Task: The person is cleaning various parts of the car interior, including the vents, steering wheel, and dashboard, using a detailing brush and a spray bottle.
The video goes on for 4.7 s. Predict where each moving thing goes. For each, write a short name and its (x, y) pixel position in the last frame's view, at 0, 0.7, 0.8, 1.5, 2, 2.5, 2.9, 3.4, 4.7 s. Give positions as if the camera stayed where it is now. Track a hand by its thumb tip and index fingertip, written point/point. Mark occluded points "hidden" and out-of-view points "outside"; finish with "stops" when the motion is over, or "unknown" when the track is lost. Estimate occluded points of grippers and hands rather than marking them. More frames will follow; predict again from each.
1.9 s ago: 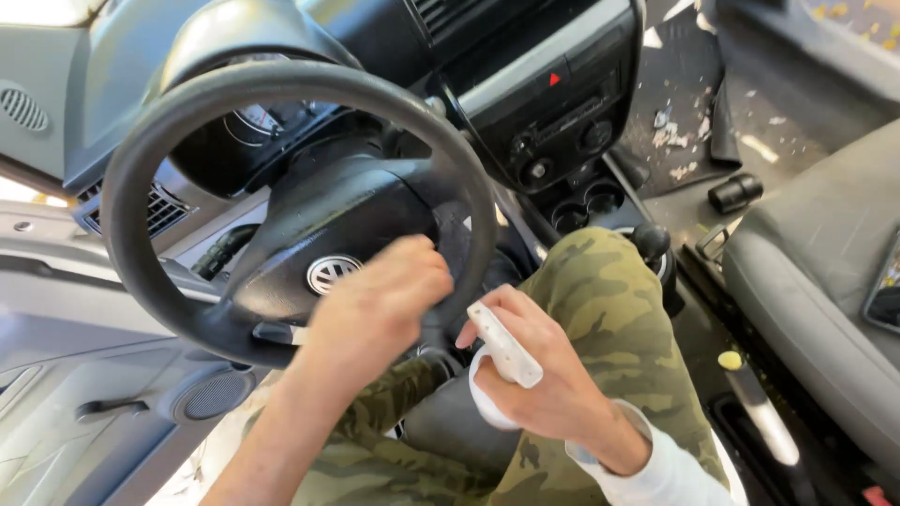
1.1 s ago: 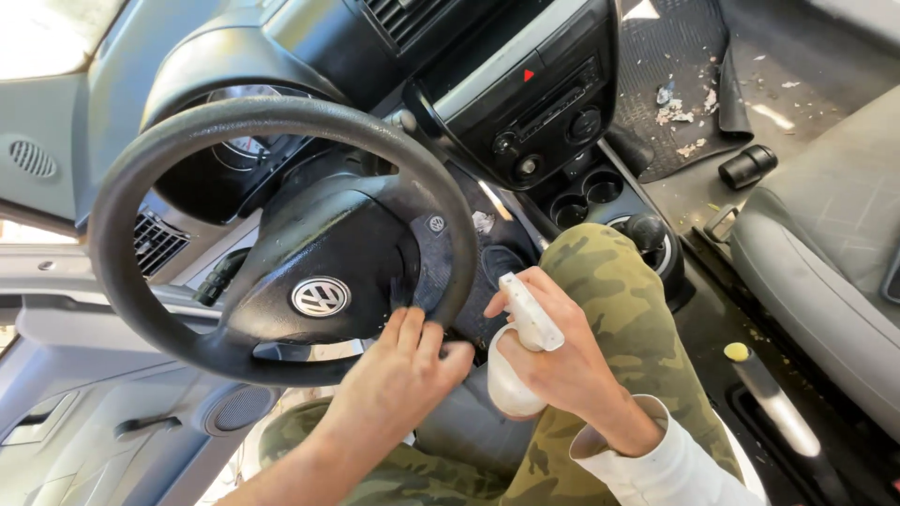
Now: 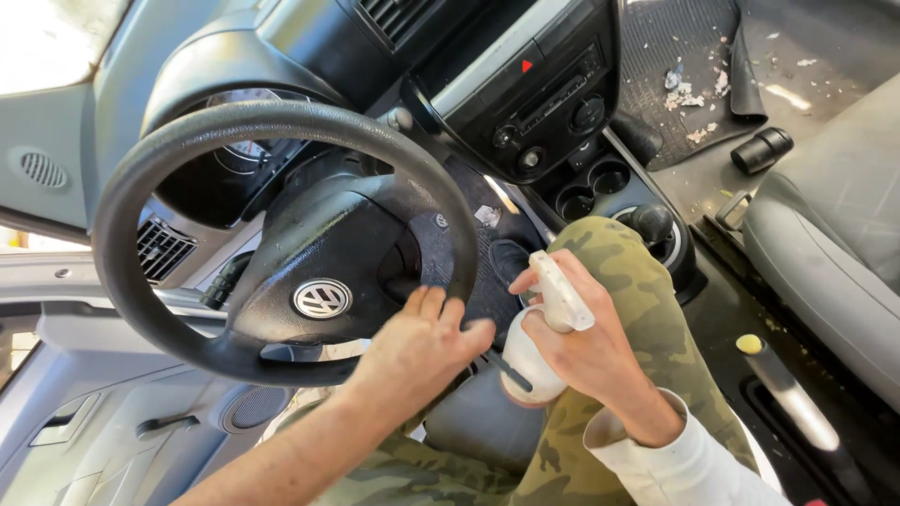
white spray bottle with orange liquid: (541, 337) (536, 345) (538, 345) (534, 347) (527, 343) (531, 348) (518, 345) (517, 346) (522, 38)
black detailing brush: (467, 342) (463, 359) (455, 325) (446, 355) (439, 395) (418, 407) (442, 373) (375, 397) (298, 427)
left hand: (460, 329)/(463, 322) (448, 340)/(448, 333) (445, 331)/(445, 325) (437, 353)/(438, 344) (427, 392)/(426, 384) (435, 390)/(427, 386) (445, 355)/(437, 361) (420, 358)/(402, 364) (308, 413)/(306, 442)
right hand: (531, 315)/(520, 289) (525, 320)/(514, 297) (526, 320)/(514, 297) (521, 325)/(506, 308) (516, 328)/(499, 309) (517, 330)/(498, 316) (509, 332)/(489, 320) (508, 326)/(489, 315) outside/(397, 2)

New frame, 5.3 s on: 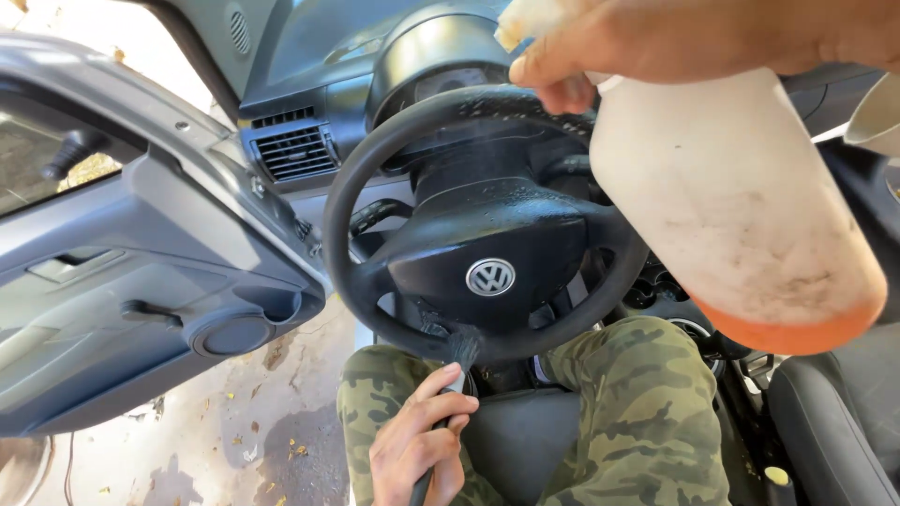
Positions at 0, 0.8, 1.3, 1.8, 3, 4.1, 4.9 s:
white spray bottle with orange liquid: (710, 176) (514, 234) (497, 293) (632, 213) (710, 460) (732, 416) (726, 424)
black detailing brush: (442, 419) (361, 416) (276, 389) (291, 367) (521, 100) (531, 144) (517, 175)
left hand: (458, 403)/(444, 436) (377, 410)/(360, 441) (315, 358)/(292, 374) (336, 338)/(313, 349) (509, 103)/(487, 100) (595, 147)/(606, 153) (551, 198)/(538, 200)
right hand: (518, 79)/(564, 101) (369, 192)/(406, 202) (403, 248)/(408, 230) (512, 127)/(546, 140) (709, 456)/(683, 446) (704, 418)/(705, 404) (726, 421)/(710, 409)

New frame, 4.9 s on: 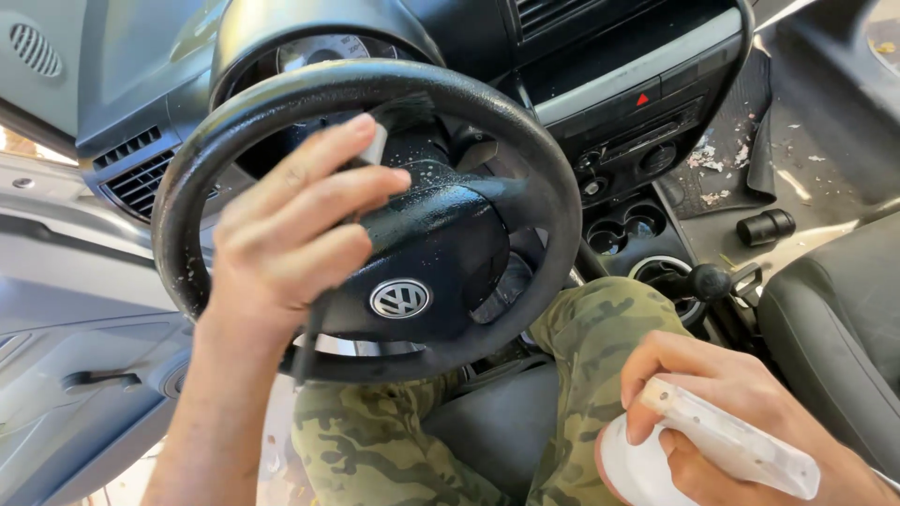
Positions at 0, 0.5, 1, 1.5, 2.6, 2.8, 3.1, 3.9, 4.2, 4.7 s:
white spray bottle with orange liquid: (675, 450) (656, 452) (641, 474) (448, 353) (367, 383) (379, 414) (436, 451) (477, 477) (488, 483) (497, 474)
black detailing brush: (345, 225) (532, 263) (353, 218) (238, 300) outside (262, 458) (258, 327) (338, 217) (245, 226) (364, 202)
left hand: (404, 238)/(381, 252) (519, 273)/(499, 266) (340, 252)/(329, 250) (266, 312)/(244, 328) (221, 450)/(204, 442) (275, 439)/(264, 430) (263, 345)/(263, 332) (322, 253)/(305, 240) (280, 244)/(257, 259) (350, 231)/(333, 226)
right hand: (676, 443)/(655, 435) (665, 451)/(643, 438) (633, 464)/(629, 454) (414, 298)/(412, 301) (303, 300)/(315, 318) (306, 353)/(324, 369) (378, 436)/(382, 439) (434, 498)/(428, 500) outside (460, 503)/outside

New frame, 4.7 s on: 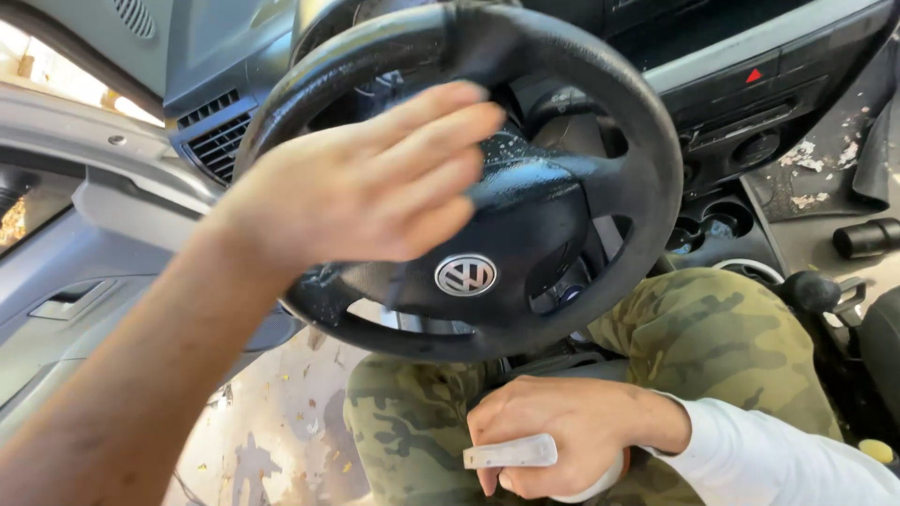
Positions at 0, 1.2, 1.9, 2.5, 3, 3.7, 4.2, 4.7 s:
white spray bottle with orange liquid: (555, 467) (510, 455) (725, 336) (788, 385) (804, 383) (783, 372) (748, 335) outside
black detailing brush: (436, 176) (538, 257) (460, 449) (554, 305) (598, 327) (669, 63) (549, 62) (705, 245)
left hand: (419, 206)/(403, 200) (535, 273)/(534, 248) (455, 438)/(446, 446) (562, 278)/(575, 280) (604, 287)/(607, 289) (687, 41)/(669, 34) (587, 23)/(557, 41) (725, 265)/(715, 229)
right hand: (516, 492)/(500, 496) (482, 479)/(499, 472) (665, 224)/(678, 263) (723, 310)/(724, 322) (721, 340)/(717, 325) (728, 286)/(684, 257) (696, 260)/(654, 212) (854, 505)/(812, 486)

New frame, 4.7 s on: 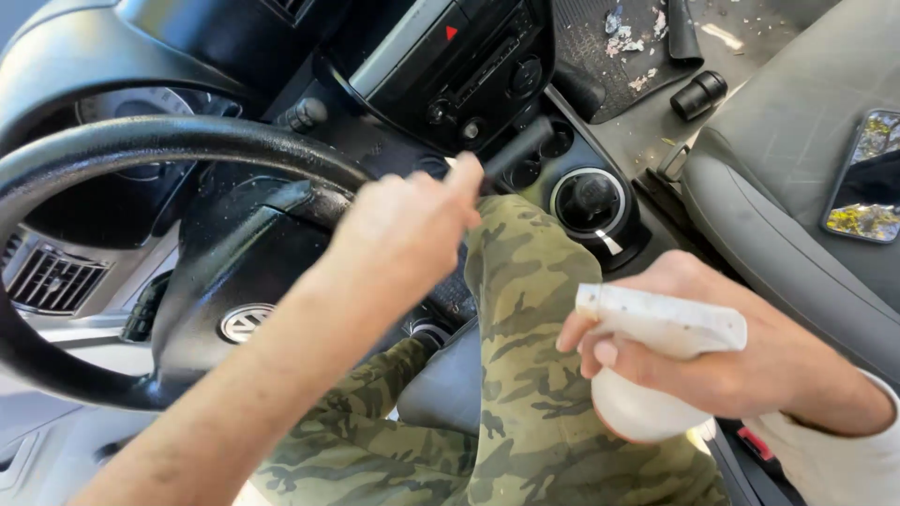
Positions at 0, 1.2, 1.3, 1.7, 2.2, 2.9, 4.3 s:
white spray bottle with orange liquid: (651, 365) (587, 365) (571, 347) (563, 236) (497, 245) (489, 260) (540, 269)
black detailing brush: (429, 183) (382, 286) (379, 303) (372, 465) (372, 460) (345, 232) (321, 259)
left hand: (453, 193)/(432, 165) (413, 302)/(398, 308) (411, 314)/(393, 320) (389, 431)/(377, 471) (388, 437)/(370, 458) (356, 226)/(348, 228) (351, 291)/(342, 286)
right hand: (609, 363)/(584, 359) (531, 347)/(514, 328) (512, 324)/(497, 308) (448, 218)/(493, 218) (401, 243)/(399, 217) (463, 245)/(444, 240) (536, 245)/(499, 238)

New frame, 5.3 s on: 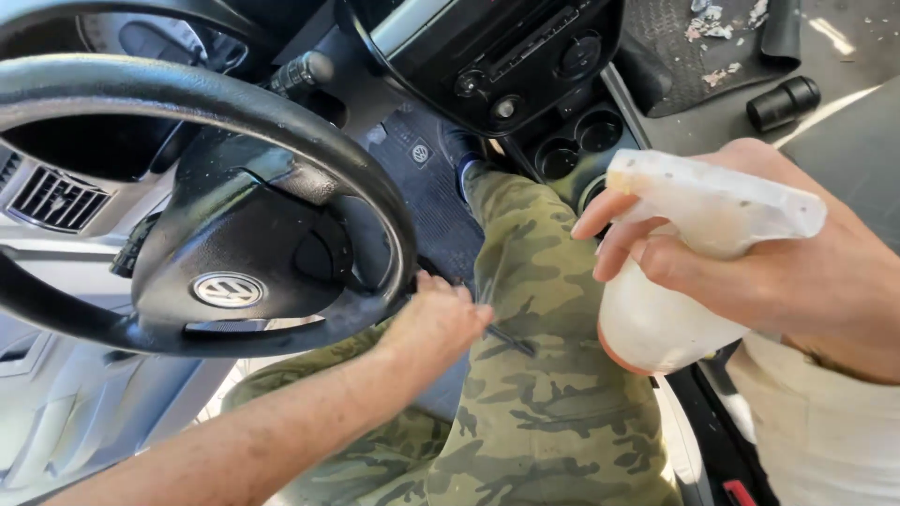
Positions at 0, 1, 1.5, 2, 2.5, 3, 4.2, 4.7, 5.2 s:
white spray bottle with orange liquid: (682, 274) (490, 145) (468, 136) (435, 171) (419, 132) (360, 153) (371, 165) (368, 148) (386, 139)
black detailing brush: (475, 312) (210, 423) (76, 241) (137, 205) (123, 232) (74, 199) (104, 184) (120, 178) (94, 119)
left hand: (461, 327)/(469, 307) (268, 447)/(238, 430) (143, 227)/(139, 232) (155, 225)/(128, 227) (139, 227)/(95, 239) (118, 212)/(85, 217) (139, 212)/(118, 226) (144, 192)/(128, 202) (142, 158)/(135, 168)
right hand: (647, 247)/(596, 234) (281, 120)/(292, 98) (374, 130)/(401, 130) (391, 132)/(322, 84) (365, 103)/(340, 69) (286, 99)/(215, 60) (282, 93)/(231, 54) (277, 89)/(240, 55) (299, 86)/(255, 46)

